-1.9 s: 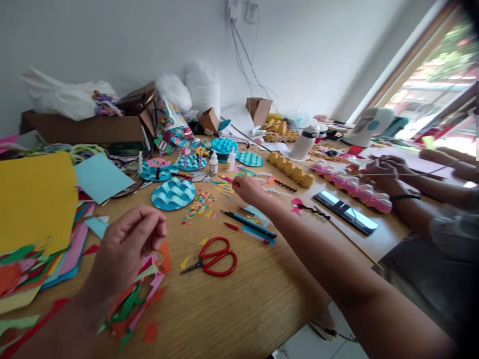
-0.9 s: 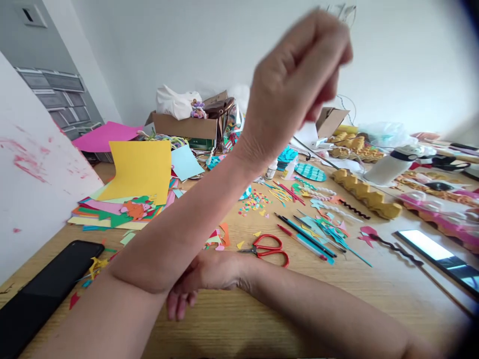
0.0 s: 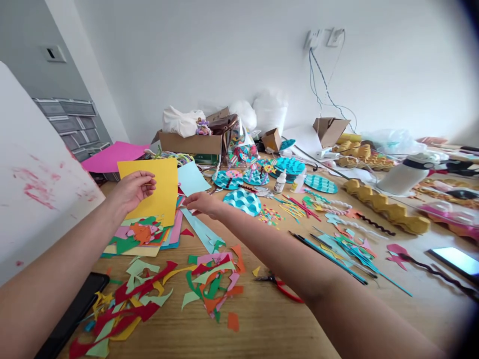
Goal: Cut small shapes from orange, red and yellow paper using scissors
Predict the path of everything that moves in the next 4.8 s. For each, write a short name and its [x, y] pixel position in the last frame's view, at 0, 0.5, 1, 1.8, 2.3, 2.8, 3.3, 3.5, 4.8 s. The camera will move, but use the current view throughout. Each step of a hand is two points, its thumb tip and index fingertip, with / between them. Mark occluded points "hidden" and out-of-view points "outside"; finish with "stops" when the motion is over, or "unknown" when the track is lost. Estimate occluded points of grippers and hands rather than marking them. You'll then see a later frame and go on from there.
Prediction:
large yellow paper sheet: [156, 189] [149, 183] [141, 179] [267, 181] [346, 207] [339, 210] [378, 253] [381, 282] [381, 291]
red-handled scissors: [283, 285] [283, 285] [283, 285] [283, 285] [281, 280] [398, 339] outside outside outside
left hand: [154, 181]/[153, 176] [158, 187]/[157, 183] [156, 195]/[160, 205] [273, 181]/[262, 157] [342, 225]/[340, 200] [329, 228]/[331, 207] [350, 271]/[364, 255] [342, 283]/[357, 275] [342, 324]/[329, 280]
right hand: [187, 209]/[182, 208] [169, 199]/[172, 198] unknown

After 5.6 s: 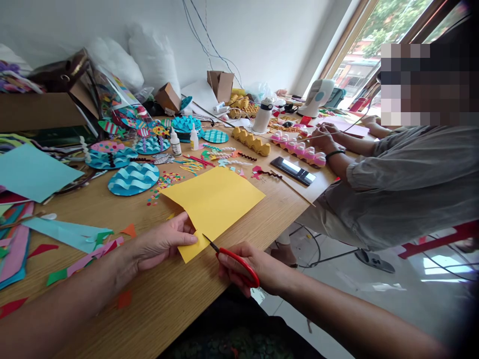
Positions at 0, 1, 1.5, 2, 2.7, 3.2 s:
red-handled scissors: [232, 262] [231, 259] [231, 258] [232, 247] [219, 234] [226, 231]
small yellow paper square: hidden hidden hidden [187, 250] [189, 250] [201, 249]
left hand: [203, 241]/[208, 216] [204, 243]/[211, 217] [202, 245]/[210, 219] [194, 250]/[209, 222] [195, 245]/[205, 225] [211, 240]/[210, 216]
right hand: [216, 251]/[222, 279] [210, 252]/[222, 274] [210, 254]/[224, 273] [214, 245]/[228, 255] [209, 241]/[214, 239] [205, 234]/[219, 237]

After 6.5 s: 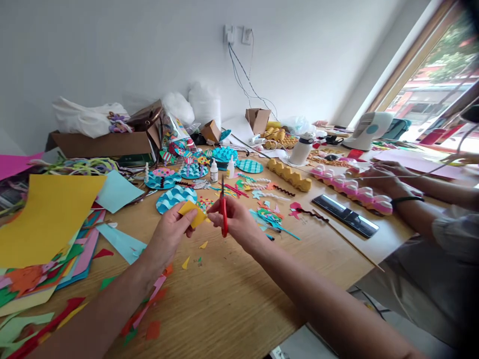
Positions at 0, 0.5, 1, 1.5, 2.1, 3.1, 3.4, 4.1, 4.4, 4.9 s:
red-handled scissors: [223, 210] [215, 208] [210, 230] [210, 237] [210, 238] [209, 235] [209, 237] [209, 235] [211, 235] [212, 244]
small yellow paper square: [192, 213] [191, 208] [177, 200] [178, 200] [182, 203] [182, 205] [185, 209] [189, 212] [190, 212] [192, 223]
left hand: [202, 209]/[196, 214] [203, 219]/[200, 221] [190, 206]/[187, 205] [192, 207]/[189, 201] [194, 210]/[193, 205] [190, 206]/[190, 205] [193, 209]/[192, 209] [197, 212]/[198, 210] [199, 213]/[199, 211] [201, 223]/[200, 224]
right hand: [204, 214]/[214, 211] [195, 215]/[208, 209] [193, 225]/[204, 233] [192, 231]/[209, 240] [192, 232]/[210, 239] [192, 229]/[210, 240] [191, 232]/[210, 241] [191, 230]/[209, 241] [194, 229]/[209, 241] [193, 237]/[210, 250]

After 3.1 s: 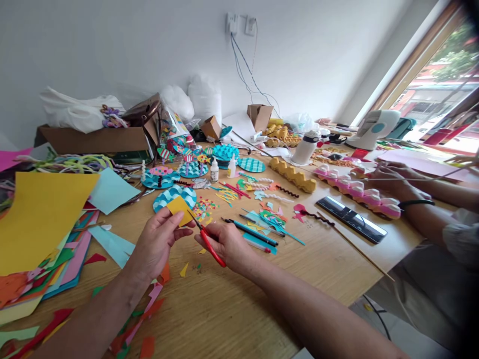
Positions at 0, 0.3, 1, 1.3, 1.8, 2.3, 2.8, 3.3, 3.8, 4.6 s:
red-handled scissors: [209, 242] [209, 245] [209, 242] [211, 242] [213, 253] [219, 269] [225, 256] [219, 239] [223, 274] [221, 271]
small yellow paper square: [180, 210] [183, 214] [187, 218] [189, 218] [190, 231] [198, 249] [190, 250] [194, 239] [181, 222] [185, 227]
left hand: [188, 212]/[188, 210] [192, 215]/[191, 214] [196, 218]/[198, 216] [199, 219]/[199, 216] [200, 231]/[200, 232] [206, 251]/[208, 248] [199, 252]/[197, 254] [205, 249]/[204, 250] [194, 230]/[194, 229] [200, 237]/[202, 230]
right hand: [191, 236]/[210, 247] [190, 240]/[210, 248] [190, 238]/[209, 249] [192, 236]/[209, 248] [192, 246]/[210, 259] [196, 263]/[215, 275] [204, 263]/[217, 264] [195, 250]/[208, 239] [206, 269]/[219, 281] [198, 264]/[217, 275]

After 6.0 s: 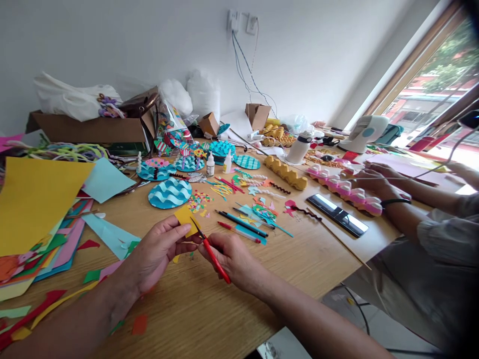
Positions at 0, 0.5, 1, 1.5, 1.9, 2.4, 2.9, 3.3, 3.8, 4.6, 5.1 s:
red-handled scissors: [213, 255] [211, 255] [211, 255] [212, 257] [212, 259] [215, 263] [220, 270] [224, 275] stops
small yellow paper square: [186, 220] [185, 225] [186, 226] [190, 232] [191, 237] [189, 246] [177, 228] [178, 228] [175, 221] [172, 212] [173, 212]
left hand: [196, 224]/[200, 224] [195, 228]/[200, 225] [191, 223]/[188, 226] [193, 226]/[197, 228] [195, 231]/[200, 231] [194, 241]/[194, 242] [179, 227]/[178, 224] [181, 227]/[181, 222] [179, 220]/[179, 217] [178, 213]/[177, 209] [177, 213]/[176, 209]
right hand: [192, 247]/[210, 261] [188, 246]/[208, 261] [189, 248]/[209, 262] [191, 248]/[209, 262] [191, 249]/[206, 264] [196, 258]/[211, 275] [220, 267]/[225, 268] [224, 262]/[227, 267] [211, 257]/[212, 259] [205, 239]/[204, 238] [207, 236]/[206, 238]

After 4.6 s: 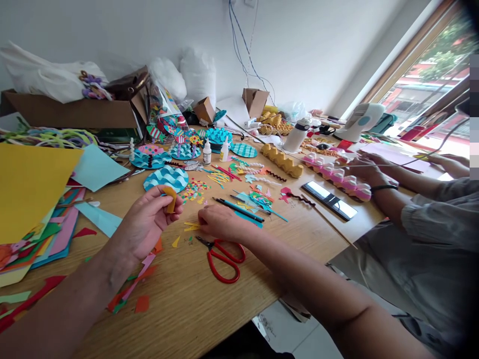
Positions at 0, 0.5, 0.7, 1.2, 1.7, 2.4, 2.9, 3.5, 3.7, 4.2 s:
small yellow paper square: [170, 198] [170, 199] [170, 199] [172, 201] [175, 204] [181, 205] [181, 203] [181, 201] [182, 202] [184, 203]
bunch of thin yellow paper strips: [192, 226] [194, 223] [196, 224] [196, 222] [216, 177] [215, 170] stops
left hand: [176, 199]/[175, 195] [175, 199]/[174, 195] [175, 200]/[174, 196] [178, 201]/[176, 198] [180, 204]/[178, 200] [185, 203]/[181, 202] [188, 200]/[182, 202] [182, 198]/[174, 199] stops
right hand: [203, 225]/[202, 224] [205, 222]/[204, 224] [206, 222]/[204, 225] [202, 228]/[202, 229] [224, 188]/[222, 192] [218, 179]/[216, 182] [183, 214]/[189, 217] [198, 206]/[197, 211] [190, 206]/[194, 211] [193, 210]/[194, 216]

